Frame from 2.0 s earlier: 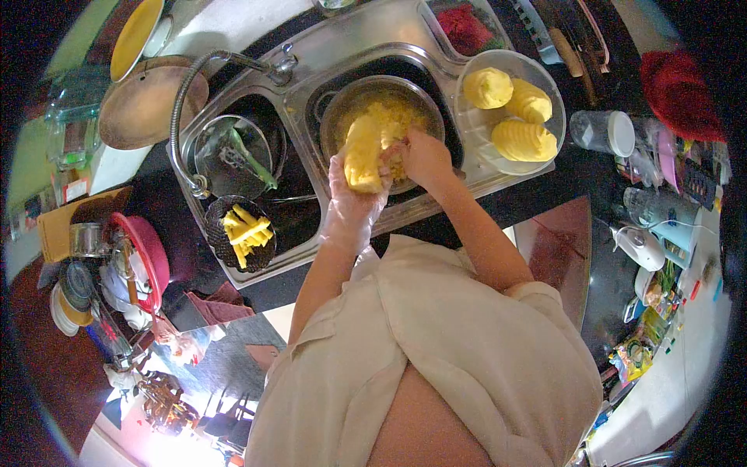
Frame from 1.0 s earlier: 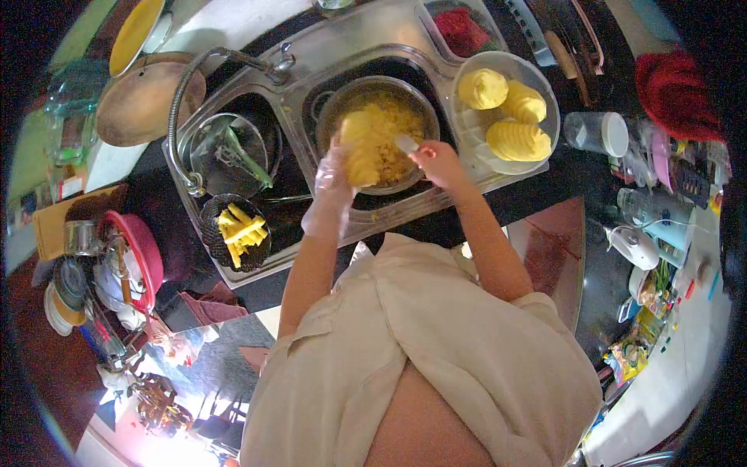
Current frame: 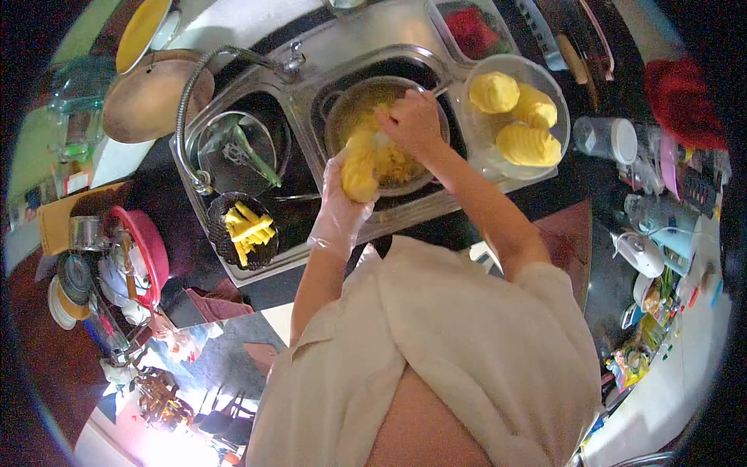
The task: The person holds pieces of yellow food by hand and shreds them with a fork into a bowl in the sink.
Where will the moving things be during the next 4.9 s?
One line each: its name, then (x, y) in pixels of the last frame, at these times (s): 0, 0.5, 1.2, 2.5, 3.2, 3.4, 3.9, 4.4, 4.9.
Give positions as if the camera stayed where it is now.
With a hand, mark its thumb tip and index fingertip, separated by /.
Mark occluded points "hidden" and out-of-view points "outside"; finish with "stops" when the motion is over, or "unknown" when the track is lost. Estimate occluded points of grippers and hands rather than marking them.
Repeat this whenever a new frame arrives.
metal fork: (409, 114) (395, 129) (398, 119) (406, 111) (397, 131) (392, 132) (399, 124) (399, 115) (390, 130)
left hand: (340, 152)/(358, 144) (369, 176)/(357, 155) (371, 181)/(364, 169) (349, 169)/(358, 165) (334, 150)/(354, 140) (347, 161)/(361, 154) (381, 183)/(357, 154) (368, 175)/(355, 160) (381, 182)/(363, 160)
right hand: (375, 113)/(395, 122) (361, 144)/(379, 148) (367, 125)/(383, 129) (378, 120)/(395, 121) (365, 138)/(387, 146) (357, 146)/(378, 149) (367, 133)/(385, 139) (363, 128)/(379, 133) (358, 140)/(376, 144)

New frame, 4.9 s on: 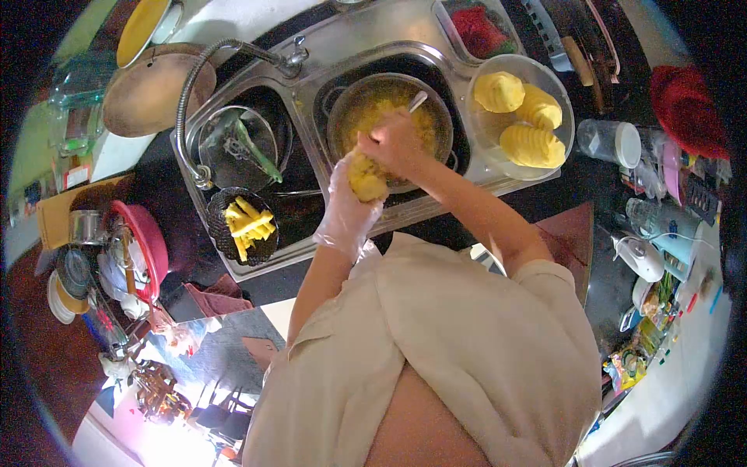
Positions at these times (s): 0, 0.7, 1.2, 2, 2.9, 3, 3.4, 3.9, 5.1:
peeled yellow pineapple piece: (366, 175) (362, 174) (362, 170) (357, 167) (380, 156) (377, 159) (354, 169) (360, 173) (360, 174)
metal fork: (393, 128) (398, 118) (419, 104) (418, 124) (433, 154) (436, 143) (410, 138) (403, 117) (392, 122)
left hand: (383, 180)/(365, 157) (351, 163)/(354, 155) (363, 171)/(357, 155) (340, 154)/(360, 143) (383, 152)/(386, 141) (371, 150)/(379, 136) (337, 144)/(356, 138) (375, 166)/(368, 150) (343, 151)/(361, 148)
right hand: (361, 137)/(379, 141) (365, 129)/(377, 133) (382, 116)/(393, 117) (385, 118)/(397, 128) (426, 155)/(428, 160) (431, 148)/(432, 149) (384, 134)/(400, 145) (368, 126)/(388, 132) (357, 133)/(374, 135)

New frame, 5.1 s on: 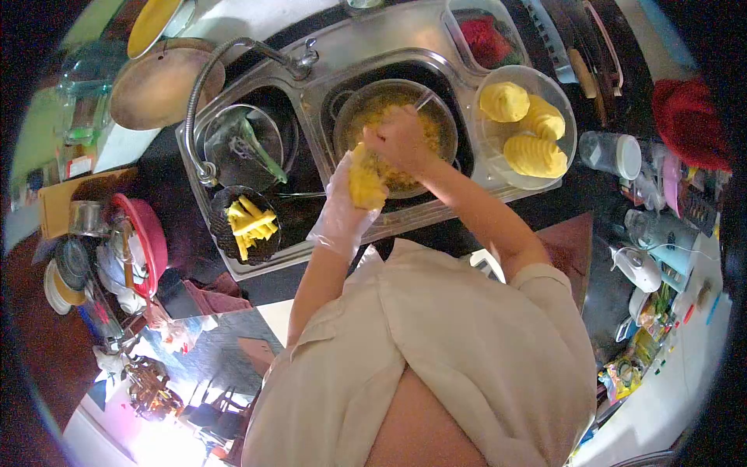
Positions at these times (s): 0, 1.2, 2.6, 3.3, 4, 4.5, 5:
metal fork: (399, 127) (394, 134) (406, 129) (419, 126) (413, 124) (419, 108) (402, 133)
left hand: (349, 154)/(367, 152) (348, 149)/(364, 145) (385, 183)/(384, 164) (384, 180)/(383, 164) (383, 178)/(378, 162) (388, 183)/(380, 162) (367, 159)/(371, 152)
right hand: (364, 137)/(380, 140) (359, 152)/(378, 152) (372, 144)/(394, 151) (382, 136)/(402, 142) (378, 127)/(402, 133) (377, 126)/(402, 131) (366, 148)/(387, 150)

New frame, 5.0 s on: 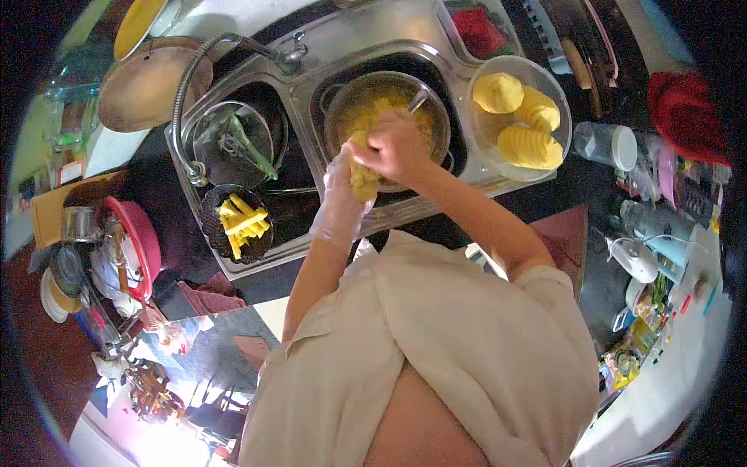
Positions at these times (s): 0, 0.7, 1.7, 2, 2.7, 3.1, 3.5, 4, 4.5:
peeled yellow pineapple piece: (362, 169) (355, 163) (352, 155) (363, 163) (360, 172) (354, 173) (369, 169) stops
metal fork: (394, 126) (397, 141) (416, 166) (393, 174) (383, 155) (414, 134) (406, 166) (393, 176) (380, 167)
left hand: (359, 154)/(363, 146) (371, 172)/(359, 146) (375, 163)/(365, 139) (382, 173)/(373, 146) (371, 171)/(371, 156) (374, 173)/(369, 157) (356, 152)/(371, 144) (388, 170)/(376, 152) (359, 159)/(368, 156)
right hand: (358, 143)/(379, 144) (378, 132)/(391, 136) (404, 161)/(407, 168) (382, 175)/(388, 172) (372, 156)/(369, 148) (410, 131)/(411, 128) (392, 164)/(393, 169) (381, 179)/(388, 173) (371, 168)/(374, 162)

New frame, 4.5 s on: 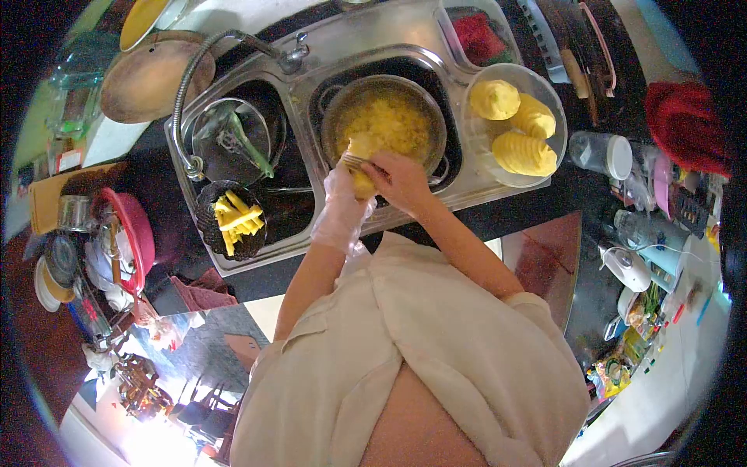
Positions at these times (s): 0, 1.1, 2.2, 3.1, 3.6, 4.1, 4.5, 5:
peeled yellow pineapple piece: (362, 167) (360, 161) (361, 157) (361, 156) (356, 155) (359, 166) (361, 160) (374, 154)
metal fork: (375, 168) (389, 173) (374, 160) (392, 166) (380, 171) (379, 144) (402, 136) (386, 163)
left hand: (355, 160)/(364, 157) (347, 146)/(365, 145) (353, 157)/(363, 160) (364, 176)/(363, 171) (339, 164)/(348, 171) (347, 171)/(360, 175) (339, 166)/(355, 165) (364, 149)/(377, 151)
right hand: (366, 169)/(369, 164) (375, 174)/(381, 173) (361, 163)/(365, 159) (375, 166)/(381, 166) (363, 170)/(369, 167) (373, 143)/(377, 138) (396, 134)/(403, 136) (380, 166)/(380, 161)

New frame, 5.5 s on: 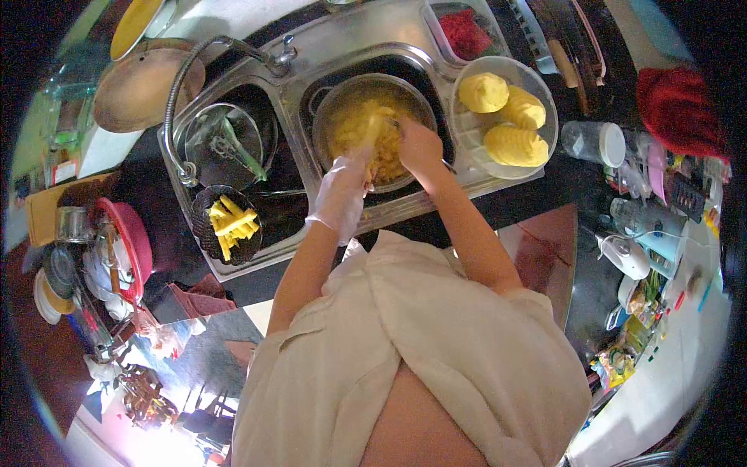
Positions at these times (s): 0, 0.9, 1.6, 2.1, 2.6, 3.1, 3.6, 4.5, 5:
peeled yellow pineapple piece: (370, 142) (361, 153) (359, 151) (359, 164) (364, 161) (364, 147) (352, 142) (364, 144) (362, 158)
metal fork: (402, 128) (376, 148) (386, 131) (378, 149) (376, 162) (382, 137) (403, 135) (398, 133) (380, 149)
left hand: (371, 170)/(373, 158) (357, 170)/(356, 160) (359, 169)/(357, 170) (356, 154)/(364, 169) (363, 174)/(365, 175) (375, 176)/(371, 165) (362, 163)/(363, 161) (361, 168)/(356, 161) (359, 166)/(364, 164)
right hand: (402, 133)/(401, 126) (377, 145)/(378, 138) (385, 136)/(388, 136) (375, 152)/(376, 147) (378, 168)/(381, 166) (378, 155)/(384, 153) (396, 140)/(398, 136) (394, 133)/(397, 135) (373, 157)/(379, 157)

